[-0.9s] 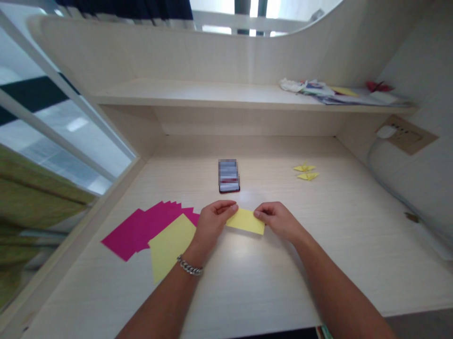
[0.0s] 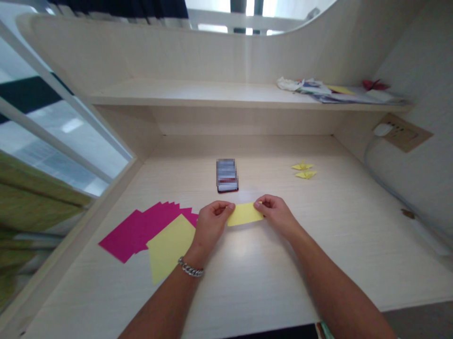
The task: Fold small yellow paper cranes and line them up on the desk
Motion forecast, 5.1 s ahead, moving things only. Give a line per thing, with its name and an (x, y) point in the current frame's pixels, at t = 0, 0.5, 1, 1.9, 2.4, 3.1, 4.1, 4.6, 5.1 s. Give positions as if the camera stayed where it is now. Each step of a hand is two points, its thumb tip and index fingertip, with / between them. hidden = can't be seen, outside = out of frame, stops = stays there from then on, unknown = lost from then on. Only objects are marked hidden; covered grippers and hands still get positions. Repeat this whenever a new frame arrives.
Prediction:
yellow folded origami paper: (245, 214) (261, 213) (246, 225) (254, 234) (252, 235) (242, 230) (238, 231) stops
left hand: (235, 207)/(235, 208) (237, 220)/(240, 221) (245, 216)/(244, 215) (241, 219)/(241, 218) (236, 220)/(238, 217) (244, 217)/(244, 211) (240, 216)/(243, 215) (241, 219)/(245, 217) (241, 220)/(245, 217)
right hand: (254, 205)/(255, 209) (266, 197)/(267, 201) (248, 214)/(251, 215) (246, 223)/(243, 217) (247, 227)/(243, 217) (247, 212)/(245, 214) (252, 217)/(248, 210) (249, 213)/(245, 214) (248, 219)/(245, 217)

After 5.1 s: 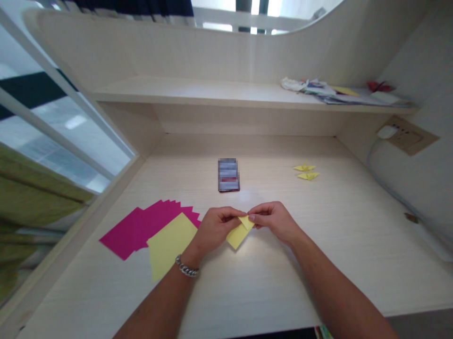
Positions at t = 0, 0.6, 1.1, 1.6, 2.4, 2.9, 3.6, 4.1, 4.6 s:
right hand: (249, 219)/(247, 217) (251, 219)/(248, 217) (248, 219)/(244, 218) (250, 219)/(248, 214) (251, 218)/(248, 216) (250, 218)/(248, 220) (256, 205)/(254, 213) (247, 218)/(247, 222) (248, 218)/(247, 222)

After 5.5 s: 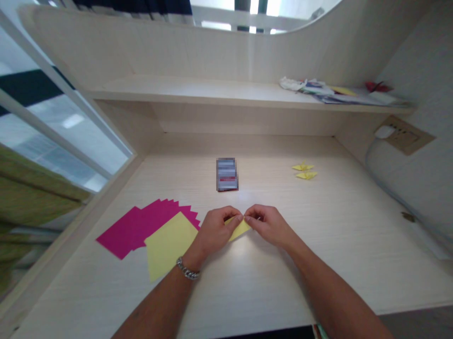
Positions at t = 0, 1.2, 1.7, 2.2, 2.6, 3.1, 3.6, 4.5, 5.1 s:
yellow folded origami paper: (239, 229) (245, 227) (232, 204) (238, 213) (244, 223) (243, 223) (239, 225) (240, 228) (238, 221)
left hand: (242, 216)/(244, 221) (231, 219)/(234, 222) (242, 213)/(239, 208) (242, 214)/(240, 202) (241, 219)/(245, 217) (237, 219)/(242, 213) (235, 216)/(238, 214) (241, 216)/(240, 211) (238, 213)/(237, 207)
right hand: (248, 219)/(245, 221) (259, 214)/(261, 220) (247, 209)/(249, 207) (248, 215)/(247, 211) (252, 207)/(250, 206) (251, 215)/(248, 214) (255, 216)/(247, 213) (244, 217)/(241, 216) (246, 216)/(245, 213)

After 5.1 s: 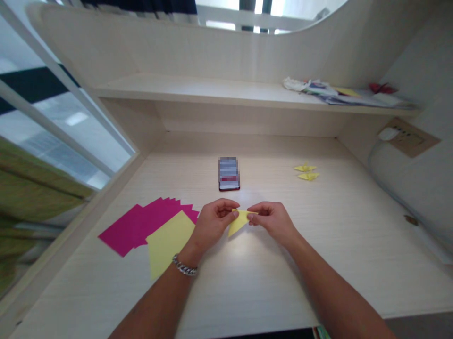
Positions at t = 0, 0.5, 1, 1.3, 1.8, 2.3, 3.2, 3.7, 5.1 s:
yellow folded origami paper: (239, 221) (238, 224) (238, 224) (238, 223) (239, 224) (240, 224) (231, 214) (241, 232) (245, 212)
left hand: (240, 213)/(239, 207) (244, 214)/(244, 213) (244, 215)/(245, 215) (243, 215)/(243, 215) (245, 214)/(245, 214) (242, 212)/(242, 216) (231, 205)/(230, 209) (243, 219)/(246, 223) (240, 210)/(239, 208)
right hand: (248, 216)/(247, 213) (249, 217)/(249, 210) (248, 218)/(249, 212) (253, 209)/(249, 207) (249, 213)/(247, 216) (248, 216)/(247, 220) (260, 217)/(257, 218) (250, 217)/(249, 220) (247, 212)/(247, 215)

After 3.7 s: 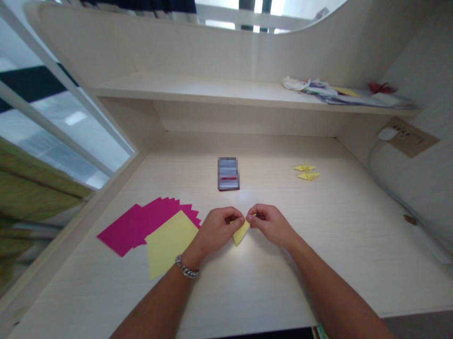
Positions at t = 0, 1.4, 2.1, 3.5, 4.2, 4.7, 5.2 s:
yellow folded origami paper: (241, 232) (245, 211) (246, 206) (255, 206) (253, 216) (248, 212) (248, 204)
left hand: (242, 219)/(245, 222) (239, 210)/(238, 208) (249, 220)/(246, 214) (249, 217)/(245, 206) (244, 211)/(245, 211) (241, 208)/(237, 204) (241, 209)/(235, 199)
right hand: (249, 217)/(248, 220) (246, 211)/(246, 215) (246, 215)/(244, 210) (255, 213)/(247, 207) (249, 218)/(247, 205) (250, 208)/(251, 202) (251, 207)/(257, 193)

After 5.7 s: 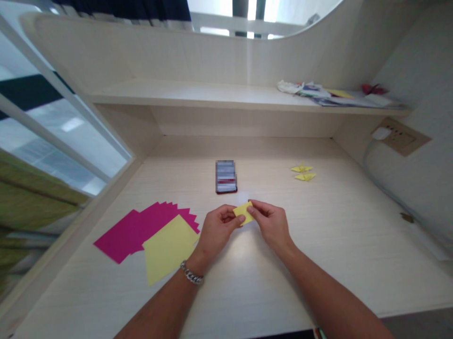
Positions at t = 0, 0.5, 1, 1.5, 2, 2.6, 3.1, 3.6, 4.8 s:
yellow folded origami paper: (243, 213) (242, 216) (244, 218) (246, 217) (241, 207) (241, 209) (246, 210) (245, 218) (243, 226)
right hand: (249, 209)/(248, 202) (248, 211)/(244, 202) (247, 209)/(245, 206) (249, 207)/(248, 205) (244, 217)/(248, 206) (262, 199)/(264, 197) (248, 210)/(253, 216) (248, 211)/(249, 217) (246, 222)/(242, 215)

